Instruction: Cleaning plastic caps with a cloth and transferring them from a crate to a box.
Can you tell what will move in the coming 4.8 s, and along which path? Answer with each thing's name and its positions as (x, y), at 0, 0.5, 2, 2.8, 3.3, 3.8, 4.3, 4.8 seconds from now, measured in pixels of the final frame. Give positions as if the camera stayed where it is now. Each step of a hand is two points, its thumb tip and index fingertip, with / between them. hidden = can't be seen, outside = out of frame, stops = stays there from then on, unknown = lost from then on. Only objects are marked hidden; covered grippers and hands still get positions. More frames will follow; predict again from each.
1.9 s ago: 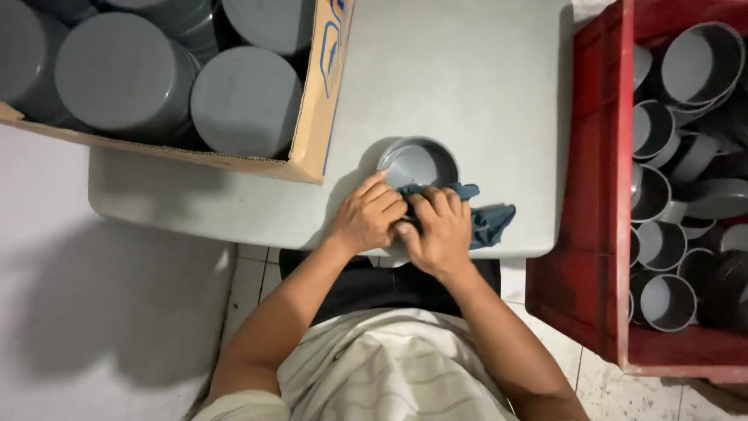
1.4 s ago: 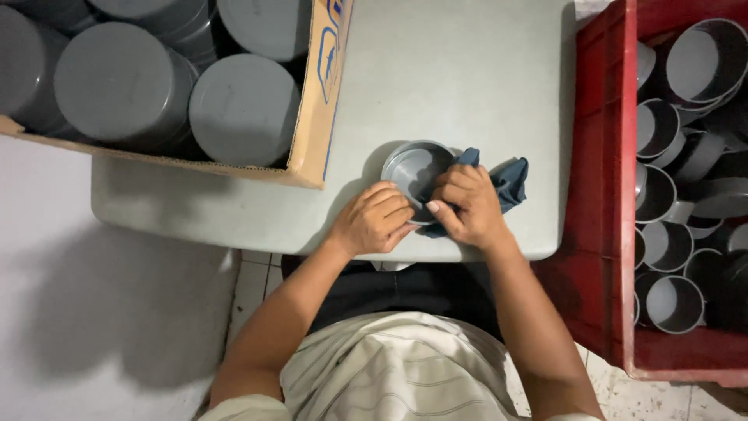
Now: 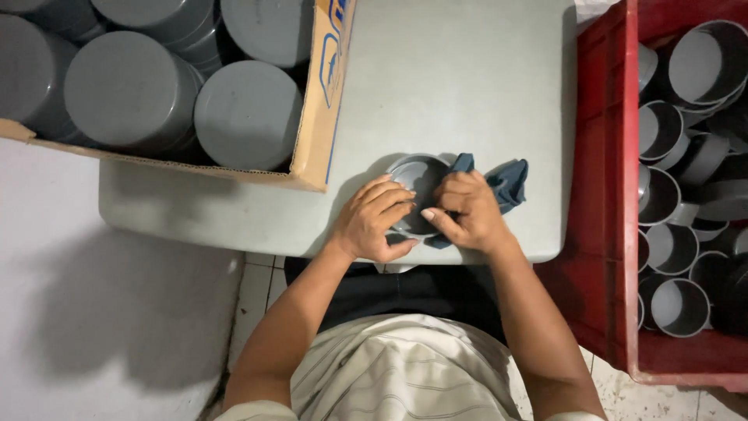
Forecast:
grey plastic cap: (418, 194) (411, 190) (419, 194) (420, 190) (420, 191) (410, 187) (416, 179) (417, 182)
dark blue cloth: (493, 187) (483, 220) (492, 181) (498, 187) (495, 183) (483, 220) (484, 225) (493, 195)
left hand: (422, 240)/(412, 208) (421, 231)/(413, 200) (422, 239)/(414, 210) (424, 233)/(414, 211) (424, 231)/(414, 207) (417, 230)/(412, 200) (411, 224)/(411, 200) (413, 223)/(411, 204)
right hand: (426, 211)/(440, 217) (406, 225)/(417, 226) (429, 209)/(447, 217) (426, 204)/(444, 218) (430, 203)/(448, 217) (398, 230)/(418, 232) (391, 230)/(412, 229) (415, 205)/(432, 220)

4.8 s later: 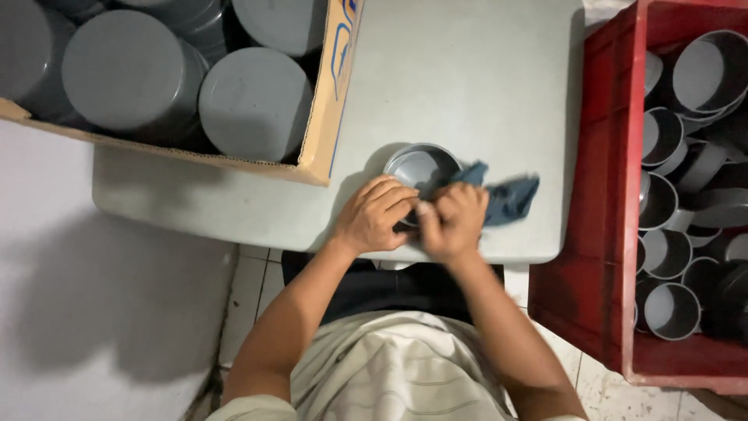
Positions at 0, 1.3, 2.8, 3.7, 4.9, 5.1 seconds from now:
grey plastic cap: (422, 181) (415, 168) (412, 181) (405, 185) (418, 181) (421, 177)
dark blue cloth: (498, 196) (452, 210) (490, 186) (456, 195) (467, 182) (471, 172)
left hand: (416, 222)/(415, 203) (417, 211)/(408, 185) (390, 192)/(376, 158) (410, 233)/(415, 191) (427, 231)/(423, 184) (430, 222)/(429, 178)
right hand: (419, 204)/(436, 219) (473, 189)/(486, 221) (458, 234)/(471, 181) (421, 233)/(414, 209) (427, 208)/(427, 180) (439, 183)/(440, 158)

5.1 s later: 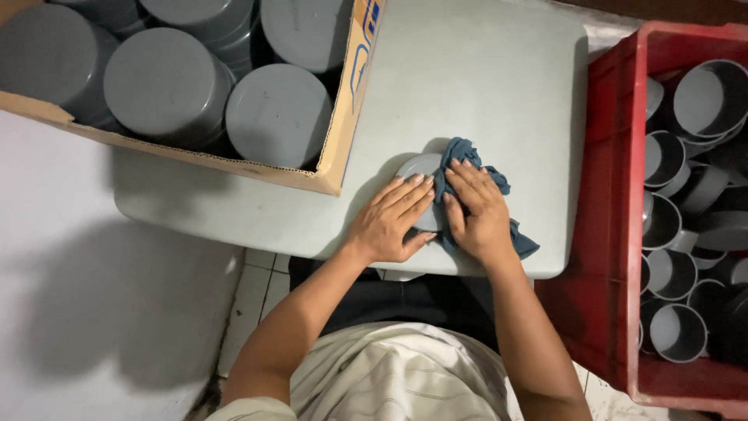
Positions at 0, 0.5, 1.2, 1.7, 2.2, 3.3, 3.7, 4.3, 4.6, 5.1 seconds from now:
grey plastic cap: (428, 191) (428, 181) (434, 191) (431, 190) (430, 192) (433, 190) (431, 190) (423, 191) (422, 193) (449, 220)
dark blue cloth: (477, 187) (478, 188) (490, 189) (485, 197) (486, 201) (490, 200) (479, 231) stops
left hand: (435, 234)/(436, 192) (435, 234)/(434, 198) (436, 233)/(435, 193) (429, 238)/(431, 198) (430, 233)/(428, 198) (437, 229)/(428, 195) (438, 227)/(422, 193) (422, 227)/(425, 185) (439, 232)/(426, 192) (474, 268)/(458, 223)
right hand: (446, 196)/(447, 172) (444, 208)/(444, 183) (471, 201)/(472, 181) (441, 222)/(435, 205) (442, 230)/(439, 212) (470, 225)/(465, 217) (444, 229)/(445, 213) (431, 209)/(443, 179) (437, 213)/(440, 181) (467, 242)/(473, 205)

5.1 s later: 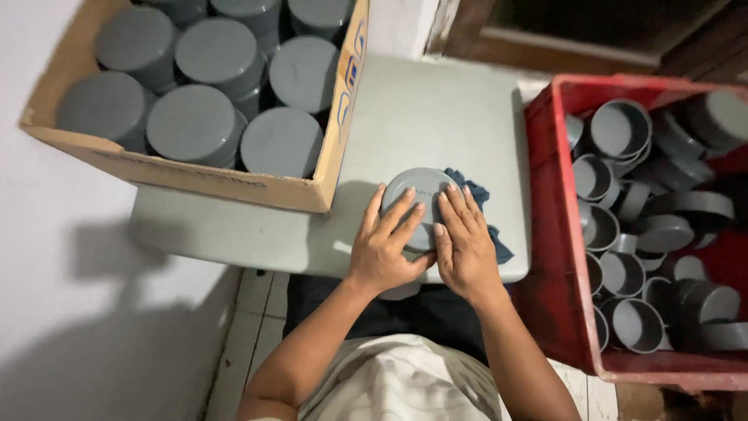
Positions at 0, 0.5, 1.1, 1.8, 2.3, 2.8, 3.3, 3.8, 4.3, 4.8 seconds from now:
grey plastic cap: (420, 207) (415, 194) (332, 77) outside outside outside outside outside outside outside
left hand: (443, 245)/(425, 205) (443, 240)/(419, 195) (363, 108)/(315, 50) unknown
right hand: (436, 225)/(437, 195) (440, 215)/(440, 183) (349, 80)/(338, 40) unknown

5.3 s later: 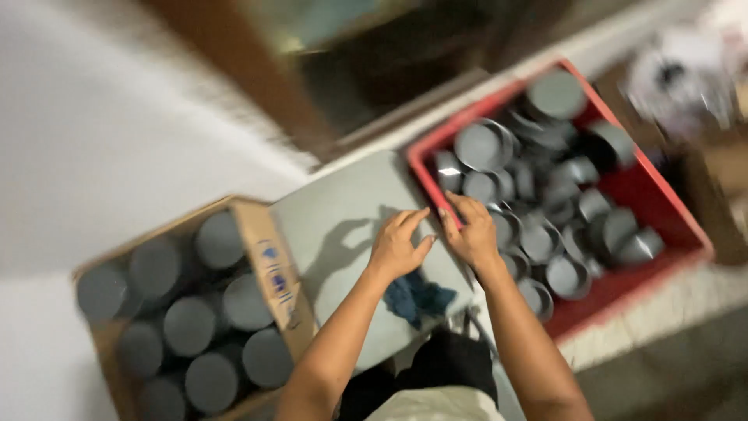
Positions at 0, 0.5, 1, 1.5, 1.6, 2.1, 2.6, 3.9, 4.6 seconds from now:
dark blue cloth: (416, 298) (416, 298) (416, 298) (416, 298) (416, 298) (416, 298) (416, 298) (388, 277) (401, 270)
grey plastic cap: (573, 175) (573, 175) (574, 175) (574, 179) (572, 179) (491, 180) (369, 227) (369, 243) (372, 248)
left hand: (431, 238)/(429, 211) (556, 236)/(561, 203) (557, 188)/(556, 161) (559, 207)/(570, 175) (557, 213)/(561, 169) (492, 216)/(481, 179) (387, 252)/(358, 225) (383, 274)/(357, 238) (377, 276)/(357, 235)
right hand: (441, 211)/(445, 196) (566, 235)/(581, 220) (576, 190)/(602, 174) (565, 198)/(602, 174) (562, 202)/(598, 178) (496, 205)/(515, 181) (378, 249)/(375, 213) (371, 277)/(367, 263) (382, 237)/(374, 231)

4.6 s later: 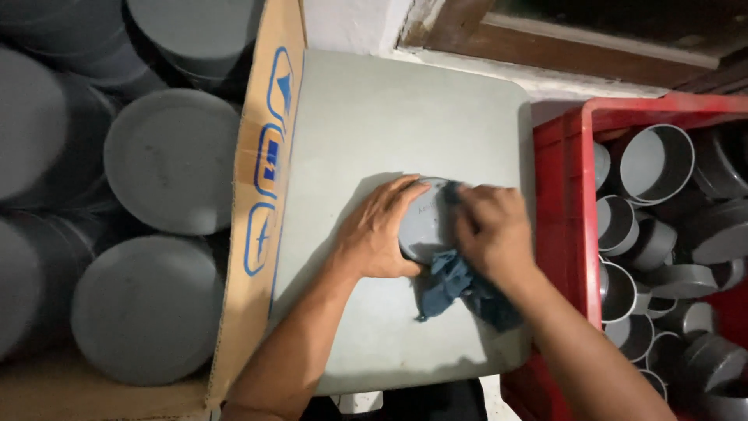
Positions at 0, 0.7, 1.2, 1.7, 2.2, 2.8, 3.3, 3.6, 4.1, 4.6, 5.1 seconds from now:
dark blue cloth: (460, 281) (460, 282) (449, 294) (458, 279) (448, 285) (461, 284) (457, 279) (442, 276) (469, 239) (464, 238) (462, 239)
grey plastic cap: (435, 220) (438, 232) (437, 225) (439, 230) (438, 225) (432, 222) (428, 201) (426, 204) (430, 215) (434, 220) (426, 214)
left hand: (413, 268)/(428, 186) (418, 275)/(433, 188) (417, 275)/(433, 189) (421, 278)/(435, 188) (418, 271)/(433, 188) (422, 265)/(440, 194) (426, 252)/(424, 188) (434, 251)/(429, 190) (437, 264)/(435, 204) (430, 269)/(432, 205) (435, 268)/(424, 193)
right hand: (460, 211)/(459, 195) (458, 208)/(457, 188) (423, 240)/(414, 219) (472, 211)/(467, 189) (446, 236)/(443, 230) (456, 221)/(450, 207) (464, 229)/(446, 222) (431, 307)/(437, 214) (476, 232)/(458, 199) (470, 213)/(458, 198) (457, 236)/(438, 207)

